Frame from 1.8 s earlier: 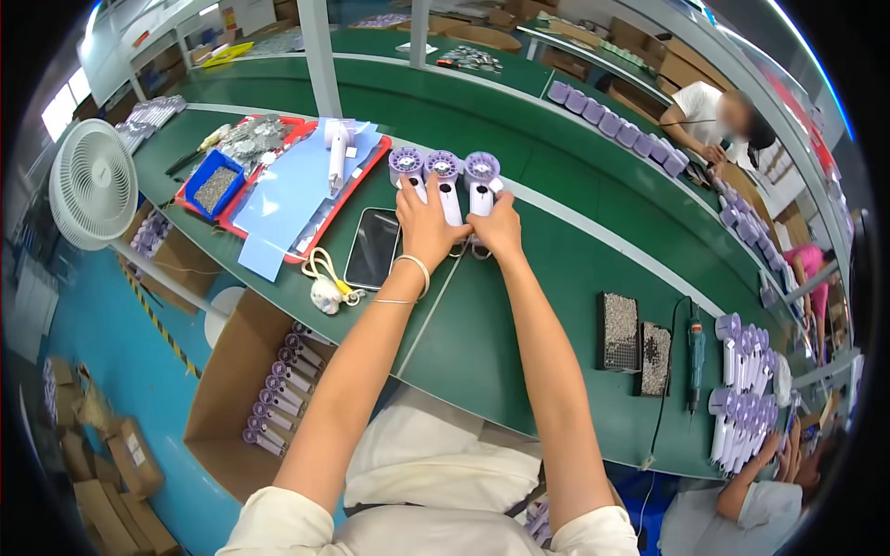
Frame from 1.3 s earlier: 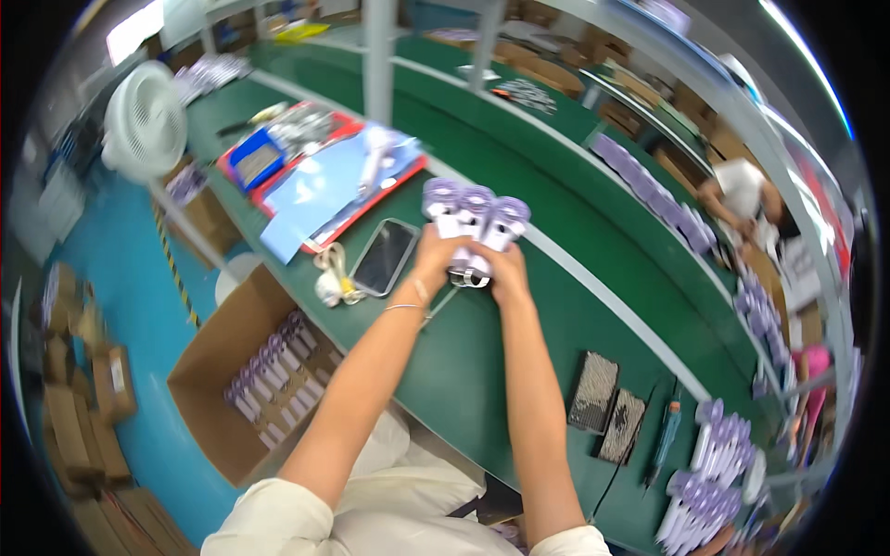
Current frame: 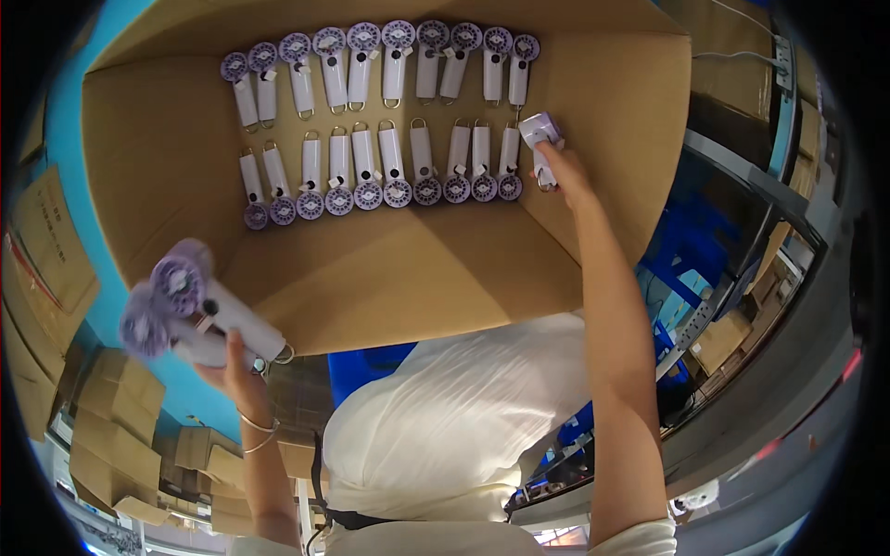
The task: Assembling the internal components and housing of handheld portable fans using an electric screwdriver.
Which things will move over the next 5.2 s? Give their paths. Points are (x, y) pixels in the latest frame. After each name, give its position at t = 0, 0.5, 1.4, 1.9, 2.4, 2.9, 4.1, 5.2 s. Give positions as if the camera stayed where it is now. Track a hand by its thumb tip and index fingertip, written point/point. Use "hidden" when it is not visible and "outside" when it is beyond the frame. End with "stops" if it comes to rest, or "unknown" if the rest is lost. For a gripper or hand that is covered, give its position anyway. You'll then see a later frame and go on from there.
white and purple handheld fan: (184, 338) (167, 383) (167, 411) (174, 406) (168, 399) (172, 401) (188, 315) (356, 310)
white and purple handheld fan: (218, 309) (194, 334) (184, 358) (190, 355) (184, 347) (187, 348) (222, 293) (421, 325)
white and purple handheld fan: (542, 146) (527, 138) (506, 103) (504, 98) (517, 84) stops
left hand: (234, 331)/(199, 321) (208, 351)/(181, 364) (204, 373)/(185, 384) (206, 365)/(187, 380) (203, 359)/(187, 372) (206, 361)/(185, 373) (239, 311)/(198, 299) (371, 311)/(368, 265)
right hand: (535, 146)/(537, 156) (537, 134)/(532, 126) (502, 113)/(530, 109) (497, 106)/(519, 94) (511, 89)/(529, 83) (521, 97)/(538, 81) (268, 288)/(271, 246) (389, 293)/(369, 265)

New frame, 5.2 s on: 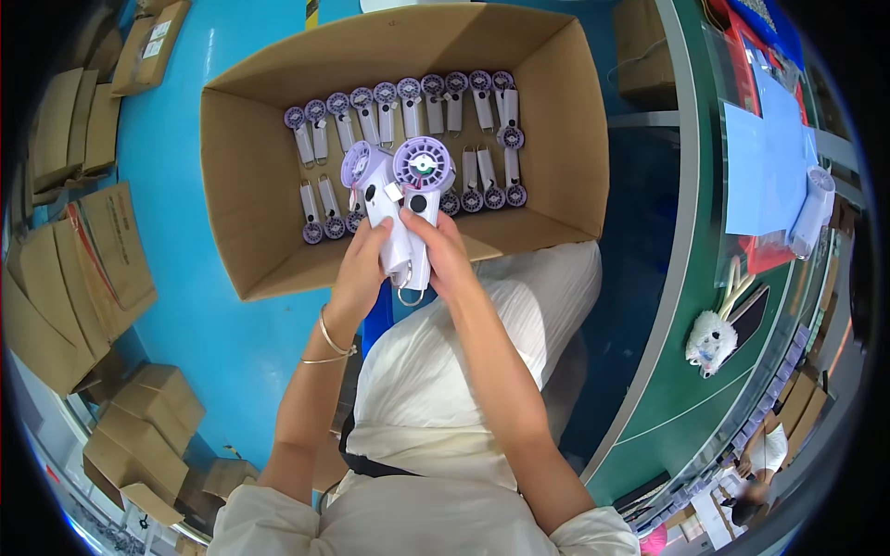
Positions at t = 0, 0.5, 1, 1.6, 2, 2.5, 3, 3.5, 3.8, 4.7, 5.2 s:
white and purple handheld fan: (381, 206) (447, 190) (481, 166) (493, 171) (493, 170) (492, 176) (492, 175) (499, 189) (499, 189) hidden hidden
white and purple handheld fan: (420, 208) (485, 193) (508, 166) (517, 180) (516, 175) (514, 176) (514, 176) (514, 176) (514, 176) hidden hidden
left hand: (393, 226)/(394, 211) (467, 220)/(467, 199) (509, 185)/(494, 172) (518, 195)/(494, 181) (518, 187)/(494, 183) (501, 192)/(481, 180) (501, 192)/(483, 182) (514, 140)/(494, 134) (518, 129)/(500, 119) (495, 138)/(492, 142) (786, 246)/(795, 184)
right hand: (404, 210)/(394, 204) (471, 193)/(469, 187) (608, 419)/(714, 419) (634, 424)/(719, 415) (633, 422)/(714, 411) (631, 425)/(708, 415) (632, 424)/(705, 417) (633, 403)/(701, 403) (634, 404)/(700, 407) (617, 379)/(661, 349) (612, 516)/(631, 524)

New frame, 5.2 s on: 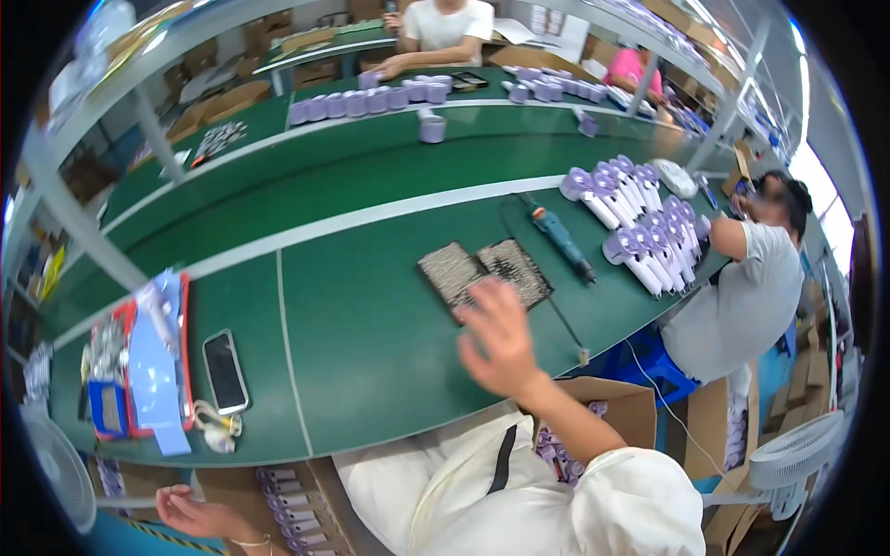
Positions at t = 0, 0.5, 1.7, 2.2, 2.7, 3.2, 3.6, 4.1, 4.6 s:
teal electric screwdriver: (559, 236) (544, 224) (598, 276) (534, 252) (523, 266) (521, 262) (506, 214) (485, 227) (499, 235)
white and purple handheld fan: (431, 126) (431, 126) (383, 360) (425, 339) (432, 348) (432, 350) (442, 352) (448, 350) (433, 350)
left hand: (171, 491)/(160, 484) (417, 203)/(396, 170) (373, 308)/(350, 289) (438, 352)/(421, 293) (441, 370)/(426, 298) (440, 362)/(426, 300) (448, 355)/(429, 300) (450, 354)/(430, 300) (443, 360)/(428, 305)
right hand: (470, 340)/(465, 314) (542, 255)/(556, 226) (610, 273)/(592, 266) (526, 249)/(510, 278) (505, 260)/(497, 286) (504, 252)/(495, 287) (446, 228)/(441, 258) (437, 224)/(436, 265) (459, 224)/(437, 249)

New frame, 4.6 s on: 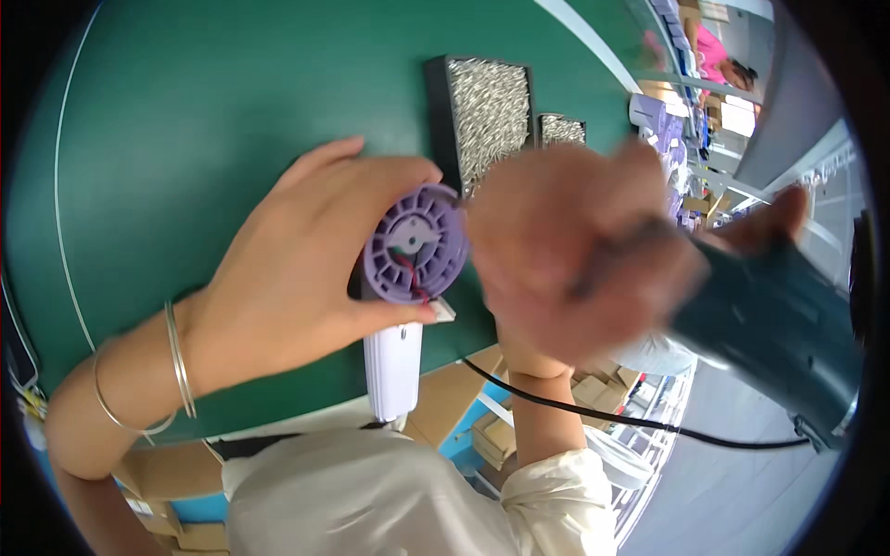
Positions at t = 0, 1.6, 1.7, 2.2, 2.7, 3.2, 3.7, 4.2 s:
teal electric screwdriver: (744, 306) (745, 372) (736, 373) (685, 397) (680, 387) (717, 214) (719, 213) (705, 421)
white and purple handheld fan: (403, 292) (430, 288) (431, 289) (444, 294) (430, 289) (418, 294) (421, 293) (436, 287)
left hand: (412, 317)/(438, 186) (412, 320)/(449, 182) (412, 320)/(447, 181) (423, 310)/(452, 176) (414, 323)/(441, 190) (382, 324)/(410, 186) (388, 323)/(419, 184) (431, 309)/(451, 181)
right hand: (802, 350)/(754, 325) (768, 352)/(725, 347) (766, 376)/(725, 364) (724, 427)/(776, 334) (719, 416)/(793, 298) (704, 168)/(676, 184) (689, 159)/(711, 166) (734, 497)/(751, 457)

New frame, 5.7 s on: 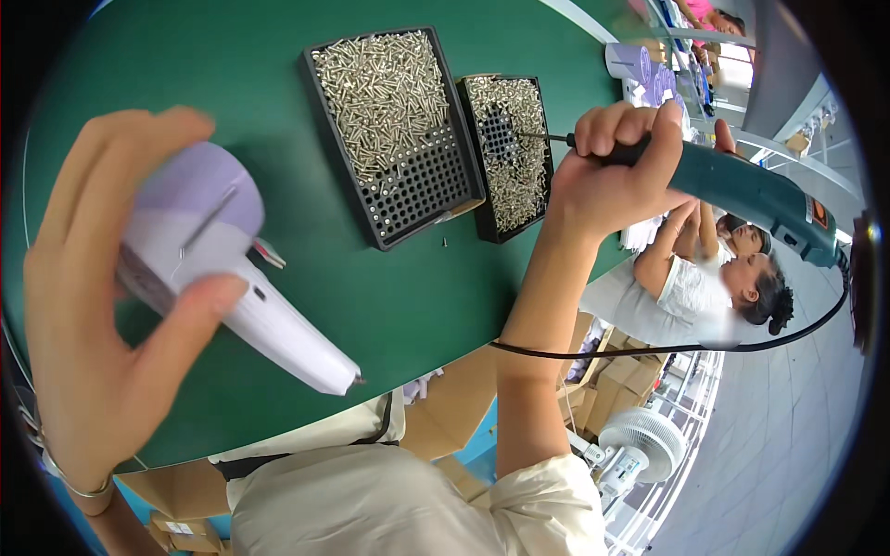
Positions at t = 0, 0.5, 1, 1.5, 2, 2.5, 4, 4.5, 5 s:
teal electric screwdriver: (723, 178) (707, 147) (762, 339) (508, 495) (524, 518) (679, 355) (752, 390) (676, 202) (656, 195)
white and purple handheld fan: (229, 271) (235, 271) (275, 257) (289, 252) (267, 260) hidden hidden hidden hidden
white and purple handheld fan: hidden hidden hidden hidden hidden hidden (255, 256) (300, 275) (299, 270)
left hand: (187, 295)/(170, 145) (199, 248)/(185, 148) (212, 250)/(227, 145) (229, 260)/(229, 145) (206, 307)/(177, 110) unknown
right hand: (668, 113)/(714, 123) (644, 82)/(693, 90) (778, 308)/(723, 296) (501, 538)/(609, 522) (449, 517)/(503, 491) (657, 310)/(619, 314) (744, 361)/(694, 320) (627, 133)/(551, 168) (626, 135)/(546, 158)

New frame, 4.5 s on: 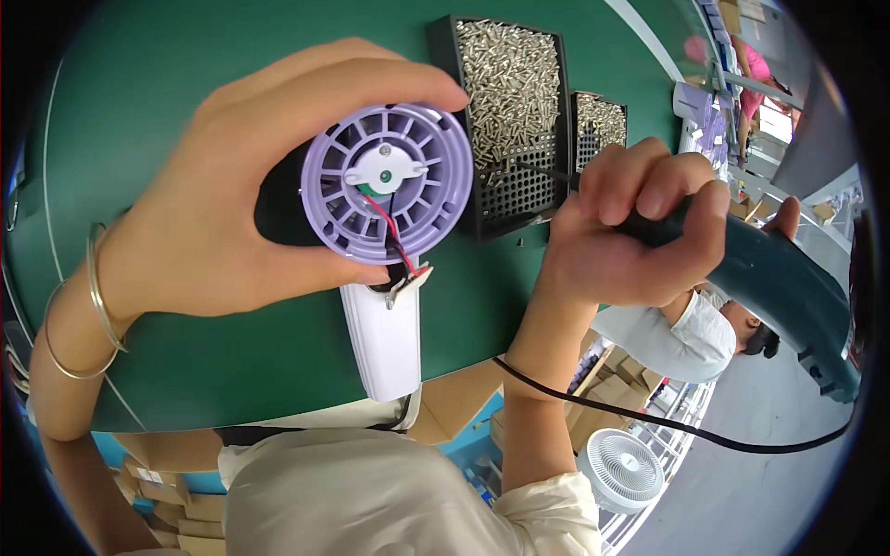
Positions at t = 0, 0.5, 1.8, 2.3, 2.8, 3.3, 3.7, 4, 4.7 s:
teal electric screwdriver: (751, 264) (738, 254) (782, 296) (781, 286) (792, 459) (759, 295) (742, 257) (739, 277) (830, 360)
white and purple handheld fan: (384, 250) (390, 245) (398, 251) (384, 259) (373, 409) (373, 409) (391, 263) (399, 273) (387, 289)
left hand: (356, 269)/(440, 109) (373, 276)/(457, 106) (378, 253)/(459, 111) (376, 269)/(462, 101) (536, 325)/(555, 294) (476, 262)/(596, 78) (403, 298)/(453, 125) (406, 307)/(450, 135) (418, 299)/(449, 148)
right hand: (729, 198)/(660, 206) (725, 197)/(657, 195) (764, 215)/(700, 212) (779, 246)/(727, 242) unknown

